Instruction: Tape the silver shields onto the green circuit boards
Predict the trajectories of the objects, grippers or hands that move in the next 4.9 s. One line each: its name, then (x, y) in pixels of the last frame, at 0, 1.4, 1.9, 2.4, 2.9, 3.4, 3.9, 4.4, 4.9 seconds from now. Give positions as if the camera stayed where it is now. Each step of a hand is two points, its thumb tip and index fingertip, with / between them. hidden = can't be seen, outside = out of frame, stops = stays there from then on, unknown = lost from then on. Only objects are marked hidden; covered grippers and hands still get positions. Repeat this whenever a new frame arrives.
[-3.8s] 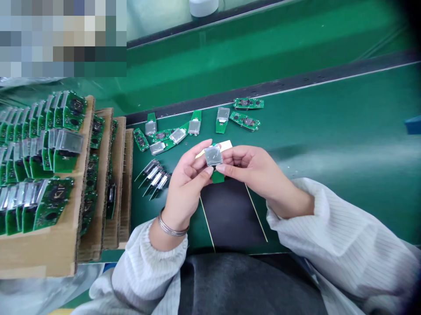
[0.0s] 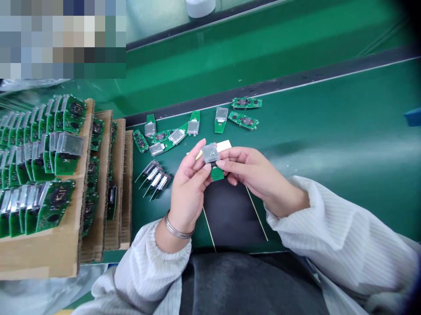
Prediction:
left hand: (212, 163)/(205, 140) (212, 164)/(205, 141) (212, 164)/(205, 139) (214, 166)/(205, 139) (210, 167)/(204, 140) (211, 165)/(205, 139) (216, 167)/(206, 140) (214, 169)/(205, 140) (215, 171)/(208, 140)
right hand: (212, 165)/(211, 164) (211, 174)/(213, 163) (212, 169)/(215, 161) (210, 173)/(213, 161) (213, 170)/(212, 162) (214, 168)/(211, 164) (211, 174)/(212, 163) stops

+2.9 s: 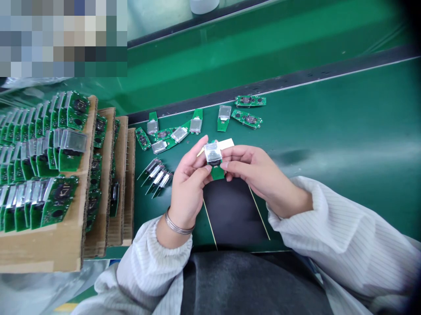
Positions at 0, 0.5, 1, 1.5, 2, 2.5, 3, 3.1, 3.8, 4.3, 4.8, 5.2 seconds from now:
right hand: (216, 168)/(214, 161) (217, 166)/(213, 162) (213, 172)/(214, 162) (211, 174)/(213, 159) (210, 172)/(214, 160) (212, 173)/(215, 161) (211, 175)/(212, 161) (211, 176)/(211, 163) (213, 172)/(213, 161) (211, 172)/(213, 163) (218, 165)/(215, 162) (212, 171)/(214, 162)

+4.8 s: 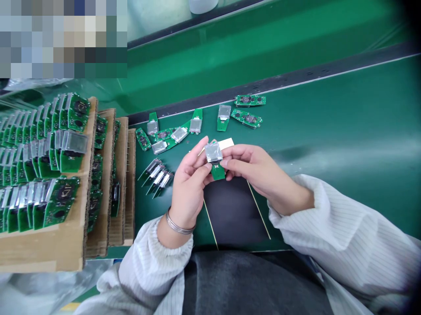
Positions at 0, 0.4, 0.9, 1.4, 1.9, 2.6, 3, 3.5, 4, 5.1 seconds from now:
green circuit board with silver shield: (215, 159) (217, 160) (217, 159) (214, 161) (216, 160) (160, 220) (154, 204) (157, 201) stops
black tape sheet with yellow backing: (234, 203) (234, 203) (234, 203) (234, 203) (234, 203) (234, 203) (234, 203) (234, 203) (234, 203) (228, 174)
left hand: (212, 163)/(206, 138) (217, 165)/(210, 139) (215, 166)/(210, 139) (215, 164)/(208, 140) (211, 165)/(207, 141) (179, 197)/(177, 176) (172, 193)/(177, 181) (181, 179)/(156, 155) (182, 185)/(164, 159) (212, 159)/(201, 152)
right hand: (218, 165)/(215, 162) (212, 171)/(214, 162) (214, 169)/(215, 162) (212, 171)/(213, 163) (216, 166)/(215, 166) (225, 156)/(220, 159) (225, 155)/(221, 159) (232, 144)/(226, 148) (224, 139)/(214, 134) (232, 146)/(250, 148)

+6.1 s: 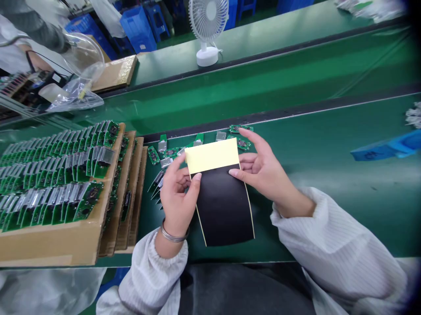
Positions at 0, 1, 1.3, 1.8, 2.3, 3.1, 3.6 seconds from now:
black tape sheet with yellow backing: (221, 192) (234, 204) (234, 199) (230, 202) (224, 205) (222, 209) (224, 213)
left hand: (200, 175)/(190, 159) (215, 178)/(209, 179) (217, 179)/(213, 182) (211, 181)/(212, 182) (210, 179)/(207, 174) (210, 180)/(211, 178) (213, 183)/(215, 180)
right hand: (230, 171)/(234, 134) (236, 174)/(235, 173) (233, 168)/(230, 171) (229, 174)/(227, 177) (228, 177)/(227, 179) (226, 174)/(222, 176) (226, 176)/(225, 179)

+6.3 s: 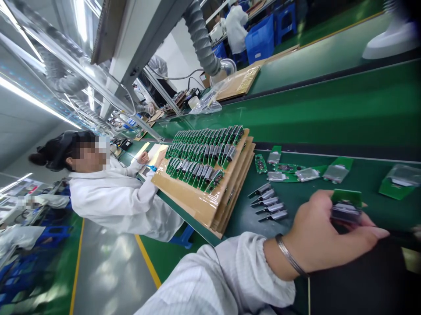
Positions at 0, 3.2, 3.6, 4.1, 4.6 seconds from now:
green circuit board with silver shield: (347, 208) (335, 194) (345, 202) (373, 222) (392, 247)
small black tape strip: hidden (419, 216) outside outside outside
left hand: outside/(349, 213) (362, 198)/(359, 196) (362, 201)/(373, 195) (387, 219)/(385, 208) (409, 237)/(420, 229)

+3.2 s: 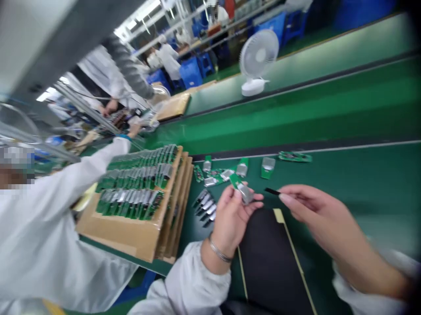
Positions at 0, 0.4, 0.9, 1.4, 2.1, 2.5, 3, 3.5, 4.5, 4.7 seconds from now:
green circuit board with silver shield: (241, 189) (250, 192) (263, 201) (273, 214) (269, 208) (271, 212) (270, 214) (266, 207) (272, 211) (272, 211)
small black tape strip: (272, 192) (278, 198) (280, 186) (277, 182) (275, 195) (273, 200) (269, 201) (275, 189) (274, 199) (275, 200)
left hand: (245, 189)/(248, 188) (249, 191)/(255, 185) (257, 200)/(258, 192) (265, 208)/(271, 201) (265, 205)/(268, 196) (267, 208)/(265, 198) (272, 213)/(260, 199) (265, 205)/(263, 195) (265, 202)/(270, 206) (266, 204)/(271, 208)
right hand: (280, 196)/(279, 196) (283, 196)/(284, 201) (275, 210)/(286, 189) (282, 206)/(283, 187) (279, 209)/(283, 201) (280, 210)/(278, 205) (278, 214)/(274, 207) (278, 208)/(282, 195) (279, 206)/(278, 207) (279, 206)/(279, 207)

